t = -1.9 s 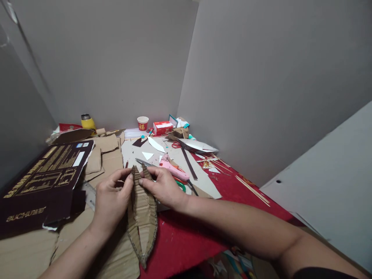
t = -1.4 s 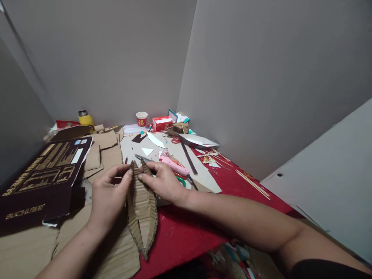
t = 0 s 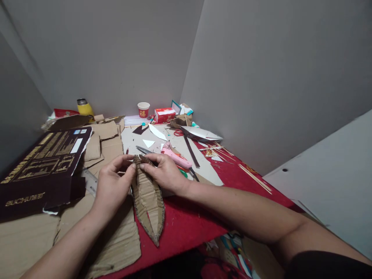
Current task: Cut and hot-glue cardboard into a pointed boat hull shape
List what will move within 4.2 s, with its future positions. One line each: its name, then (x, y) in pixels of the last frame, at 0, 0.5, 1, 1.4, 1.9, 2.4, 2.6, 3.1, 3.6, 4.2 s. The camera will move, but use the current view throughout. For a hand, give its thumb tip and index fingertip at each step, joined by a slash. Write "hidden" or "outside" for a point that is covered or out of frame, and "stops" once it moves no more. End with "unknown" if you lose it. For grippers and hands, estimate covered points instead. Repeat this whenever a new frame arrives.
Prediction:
left hand: (137, 165)/(136, 159) (137, 166)/(137, 162) (139, 168)/(137, 161) (138, 170)/(137, 165) (139, 167)/(136, 166) (139, 166)/(135, 160) (139, 166)/(133, 163) (138, 168)/(134, 170) (138, 166)/(137, 167) (142, 171)/(138, 169)
right hand: (142, 166)/(134, 167) (141, 168)/(135, 171) (140, 170)/(134, 174) (141, 171)/(137, 177) (141, 171)/(140, 175) (143, 170)/(140, 175) (143, 169)/(140, 174) (142, 170)/(138, 175) (141, 169)/(139, 174) (143, 165)/(139, 167)

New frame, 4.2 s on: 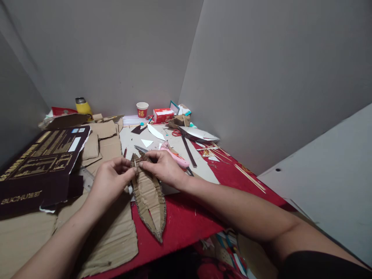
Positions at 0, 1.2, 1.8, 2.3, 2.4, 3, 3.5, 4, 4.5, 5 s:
cardboard boat hull: (148, 196) (145, 197) (139, 197) stops
left hand: (140, 170)/(136, 168) (134, 163)/(137, 168) (128, 162)/(131, 169) (129, 162)/(134, 165) (129, 163)/(134, 166) (129, 163)/(135, 165) (130, 162)/(136, 161) (132, 161)/(138, 160) stops
right hand: (141, 164)/(137, 166) (135, 164)/(134, 166) (139, 163)/(135, 167) (139, 162)/(138, 173) (139, 162)/(139, 173) (138, 162)/(130, 169) (139, 163)/(124, 159) (139, 163)/(123, 157) (139, 163)/(124, 159) (137, 162)/(125, 156)

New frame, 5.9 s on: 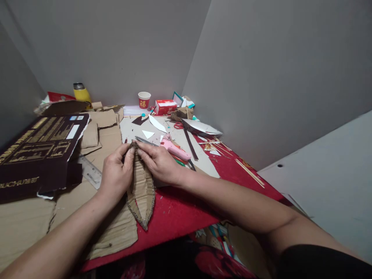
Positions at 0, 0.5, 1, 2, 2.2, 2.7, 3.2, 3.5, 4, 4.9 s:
cardboard boat hull: (141, 186) (141, 187) (142, 187) (129, 173) (129, 171) (138, 162) (131, 173) (126, 188) (132, 200) (132, 196)
left hand: (134, 149)/(140, 147) (135, 150)/(140, 147) (136, 151)/(141, 147) (116, 140)/(121, 144) (117, 140)/(120, 143) (117, 134)/(125, 136) (115, 133)/(127, 133) (119, 133)/(136, 141) (138, 144)/(146, 147) (137, 154)/(137, 155)
right hand: (138, 152)/(125, 143) (138, 153)/(126, 143) (138, 153)/(127, 142) (136, 146)/(134, 142) (132, 160)/(131, 148) (143, 159)/(133, 148) (134, 167)/(126, 144) (141, 142)/(136, 139) (139, 153)/(138, 155) (139, 153)/(141, 154)

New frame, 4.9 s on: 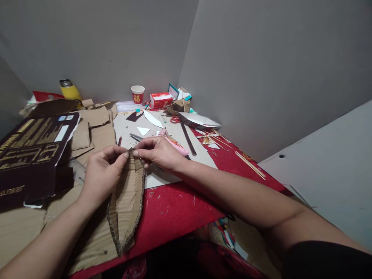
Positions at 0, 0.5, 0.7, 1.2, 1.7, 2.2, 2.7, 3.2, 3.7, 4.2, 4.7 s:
cardboard boat hull: (127, 200) (127, 202) (127, 203) (130, 191) (129, 199) (131, 205) (214, 113) (202, 149) (152, 210) (147, 206) (141, 207)
left hand: (130, 154)/(130, 155) (132, 156)/(132, 156) (132, 156)/(130, 155) (132, 155)/(131, 152) (128, 145)/(142, 146) (128, 147)/(138, 149) (122, 150)/(120, 152) (123, 153)/(118, 156) (122, 154)/(116, 156) (121, 154)/(117, 154) (124, 146)/(126, 151)
right hand: (132, 153)/(134, 154) (134, 155)/(134, 155) (134, 155)/(136, 155) (139, 148)/(140, 151) (134, 147)/(137, 149) (131, 148)/(136, 148) (142, 121)/(140, 127) (150, 124)/(143, 131) (135, 158)/(137, 156) (134, 161)/(137, 160) (135, 160)/(136, 162)

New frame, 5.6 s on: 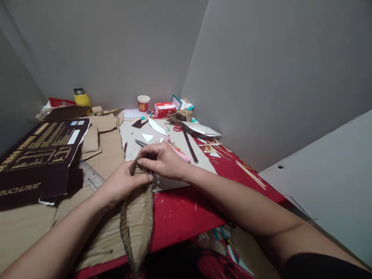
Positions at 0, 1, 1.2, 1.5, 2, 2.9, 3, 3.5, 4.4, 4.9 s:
cardboard boat hull: (138, 213) (138, 214) (137, 213) (138, 212) (138, 212) (140, 208) (139, 205) (143, 203) (143, 197) (147, 198)
left hand: (155, 177)/(156, 170) (153, 178)/(152, 175) (154, 177)/(154, 174) (153, 178)/(156, 171) (152, 174)/(155, 168) (135, 163)/(135, 162) (134, 161)/(134, 160) (138, 160)/(137, 160) (136, 157)/(136, 154) (136, 157)/(136, 156)
right hand: (141, 161)/(138, 165) (143, 162)/(141, 169) (141, 162)/(138, 166) (139, 163)/(134, 164) (144, 161)/(140, 165) (139, 163)/(141, 161) (139, 162)/(140, 158) (141, 161)/(139, 166) (137, 157)/(136, 159) (139, 158)/(137, 162)

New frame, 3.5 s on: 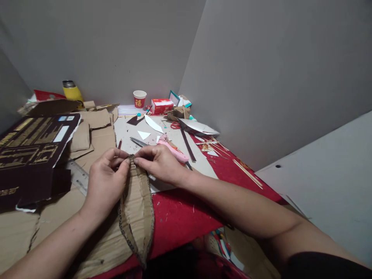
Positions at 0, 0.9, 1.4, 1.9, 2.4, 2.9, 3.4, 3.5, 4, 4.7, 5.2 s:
cardboard boat hull: (137, 208) (136, 200) (141, 201) (141, 203) (143, 197) (138, 201) (139, 203) (140, 201) (139, 193) (137, 195) (134, 197)
right hand: (135, 160)/(133, 166) (131, 157)/(129, 158) (133, 157)/(130, 161) (132, 158)/(129, 162) (133, 154)/(132, 155) (135, 159)/(132, 165) (135, 159)/(138, 171) (135, 159)/(135, 169) (138, 155)/(136, 161) (133, 156)/(132, 161) (135, 151)/(127, 156)

